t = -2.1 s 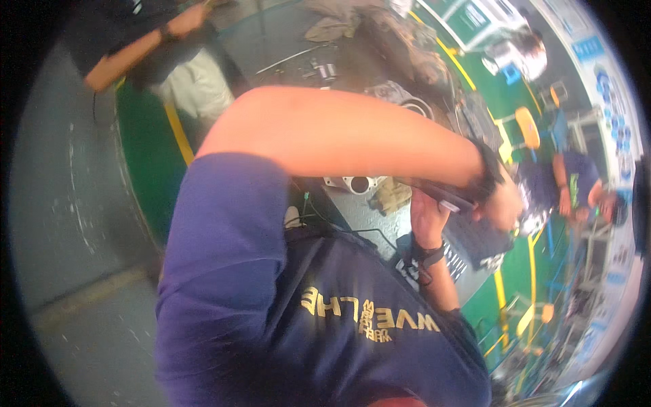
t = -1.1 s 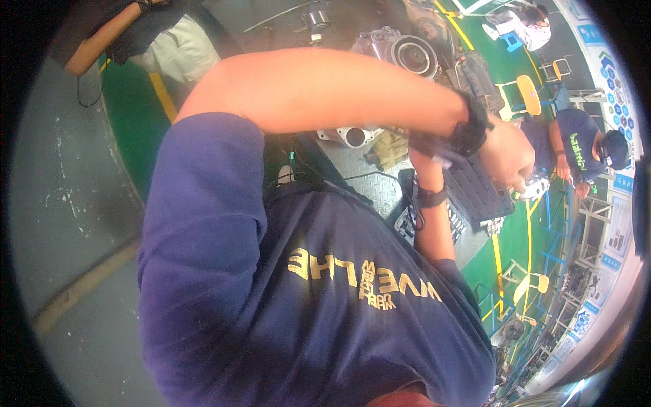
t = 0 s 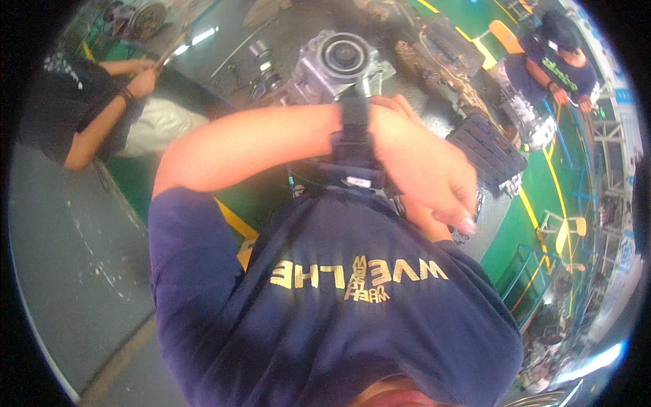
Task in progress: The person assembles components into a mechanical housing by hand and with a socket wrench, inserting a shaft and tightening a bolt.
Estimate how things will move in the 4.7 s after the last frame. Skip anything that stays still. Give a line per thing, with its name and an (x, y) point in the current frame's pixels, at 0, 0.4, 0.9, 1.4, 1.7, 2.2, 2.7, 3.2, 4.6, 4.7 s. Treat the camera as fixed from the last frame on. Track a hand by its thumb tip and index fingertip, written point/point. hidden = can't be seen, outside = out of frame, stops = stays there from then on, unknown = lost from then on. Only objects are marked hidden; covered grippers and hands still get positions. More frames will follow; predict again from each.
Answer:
chrome crank-shaped socket wrench: (378, 125) (385, 139) (385, 130) (340, 158) (339, 119) (350, 111) (369, 155) (373, 112) hidden hidden
left hand: (475, 231)/(447, 217) (490, 118)/(451, 124) (446, 218)/(403, 217) (305, 42)/(292, 114) (407, 162)/(380, 206) (410, 216)/(389, 218) (425, 93)/(409, 112) (428, 201)/(409, 213) (485, 111)/(476, 119) (483, 126)/(471, 133)
right hand: (382, 125)/(381, 113) (361, 151)/(376, 149) (340, 113)/(351, 108) (359, 175)/(367, 175) (337, 138)/(344, 136) (344, 125)/(347, 119) (343, 179)/(346, 170) (345, 116)/(353, 111) (376, 90)/(378, 83) (374, 86)/(377, 79)

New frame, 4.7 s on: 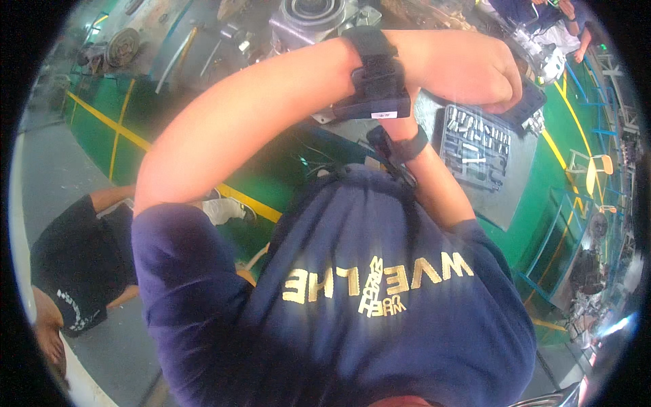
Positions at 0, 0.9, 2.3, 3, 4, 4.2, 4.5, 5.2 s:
chrome crank-shaped socket wrench: hidden (393, 90) hidden (366, 135) (373, 116) (378, 109) (379, 131) (394, 96)
left hand: (505, 107)/(491, 112) (411, 85)/(392, 98) (491, 101)/(483, 101) (420, 236)/(390, 230) (521, 151)/(449, 192) (525, 179)/(450, 197) (546, 157)/(453, 205) (476, 239)/(433, 256)
right hand: (357, 66)/(356, 56) (393, 94)/(412, 103) (375, 81)/(376, 79) (335, 117)/(341, 104) (335, 162)/(336, 152) (340, 158)/(339, 145) (337, 185)/(343, 167) (398, 129)/(404, 105)

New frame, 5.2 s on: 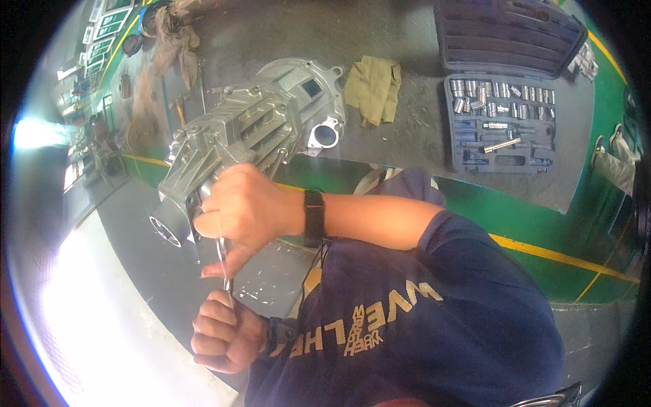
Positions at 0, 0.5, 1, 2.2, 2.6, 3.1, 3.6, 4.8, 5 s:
chrome crank-shaped socket wrench: (219, 224) (208, 219) (208, 215) (254, 261) (219, 234) (203, 220) (258, 240) (242, 255) (236, 245)
left hand: (189, 356)/(228, 348) (188, 344)/(228, 336) (160, 316)/(196, 317) (166, 355)/(197, 344) (194, 350)/(227, 338) (174, 321)/(210, 319) (157, 300)/(186, 298) (155, 336)/(187, 336) (160, 326)/(192, 329)
right hand: (211, 267)/(229, 227) (201, 242)/(212, 215) (197, 231)/(215, 206) (241, 294)/(256, 267) (207, 247)/(219, 225) (194, 224)/(205, 202) (248, 265)/(263, 247) (230, 282)/(253, 255) (227, 270)/(246, 244)

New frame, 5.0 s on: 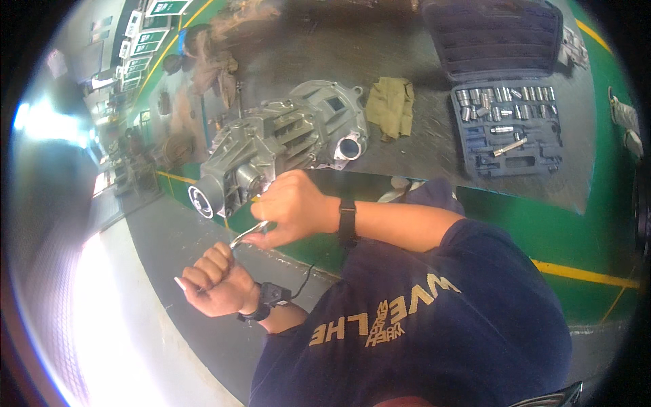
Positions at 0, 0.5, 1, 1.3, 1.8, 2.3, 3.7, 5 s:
chrome crank-shaped socket wrench: (264, 216) (263, 202) (257, 184) (250, 200) (246, 187) (283, 207) (211, 257) (169, 168)
left hand: (178, 280)/(208, 291) (215, 264)/(244, 274) (217, 245)/(250, 256) (204, 288)/(237, 293) (200, 266)/(234, 276) (188, 248)/(218, 257) (179, 287)/(198, 283) (122, 189)/(143, 184)
right hand: (253, 239)/(273, 217) (259, 205)/(280, 186) (253, 185)/(269, 170) (242, 212)/(252, 194) (236, 199)/(253, 180) (274, 229)/(297, 216) (231, 268)/(238, 261) (182, 178)/(189, 175)

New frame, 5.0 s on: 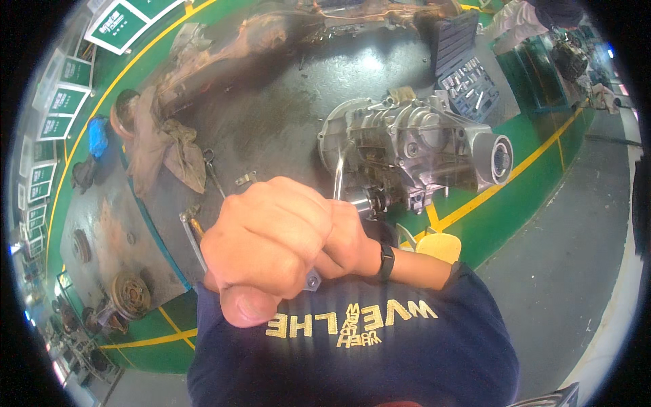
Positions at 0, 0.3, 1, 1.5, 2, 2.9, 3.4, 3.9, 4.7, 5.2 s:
chrome crank-shaped socket wrench: (337, 198) (375, 182) (477, 138) (443, 162) (427, 121) (431, 178) (434, 145) (410, 117) (406, 126) (404, 131)
left hand: (233, 348)/(270, 288) (367, 311)/(335, 263) (472, 158)/(466, 134) (471, 185)/(478, 172) (417, 129)/(430, 96) (458, 201)/(446, 165) (457, 147)/(459, 130) (430, 106)/(439, 89) (474, 161)/(472, 134) (397, 120)/(415, 96)
right hand: (294, 255)/(307, 239) (310, 231)/(309, 217) (528, 160)/(553, 85) (503, 187)/(481, 161) (489, 181)/(497, 160) (483, 146)/(492, 133) (431, 141)/(457, 128) (437, 174)/(461, 162) (422, 177)/(434, 155) (425, 196)/(451, 182)

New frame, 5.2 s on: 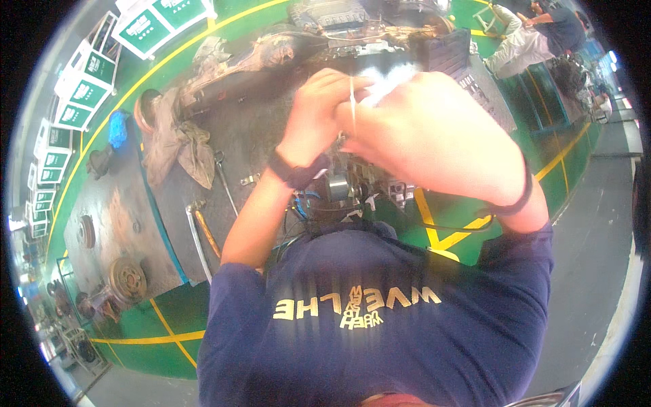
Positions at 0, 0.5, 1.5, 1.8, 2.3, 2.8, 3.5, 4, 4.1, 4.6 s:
chrome crank-shaped socket wrench: (352, 102) (403, 156) (414, 139) (400, 99) (387, 91) (366, 93) (393, 105) (369, 94) (385, 98) (369, 94)
left hand: (358, 105)/(369, 83) (418, 155)/(415, 142) (415, 142)/(406, 132) (430, 107)/(420, 93) (407, 86)/(397, 78) (389, 96)/(385, 87) (416, 101)/(410, 89) (391, 96)/(385, 86) (422, 102)/(415, 90) (379, 96)/(375, 91)
right hand: (359, 135)/(374, 118) (429, 85)/(451, 87) (443, 54)/(464, 64) (413, 97)/(423, 100) (409, 125)/(418, 123) (401, 136)/(398, 129) (407, 132)/(402, 123) (409, 134)/(411, 127) (395, 127)/(398, 119) (407, 129)/(419, 120)

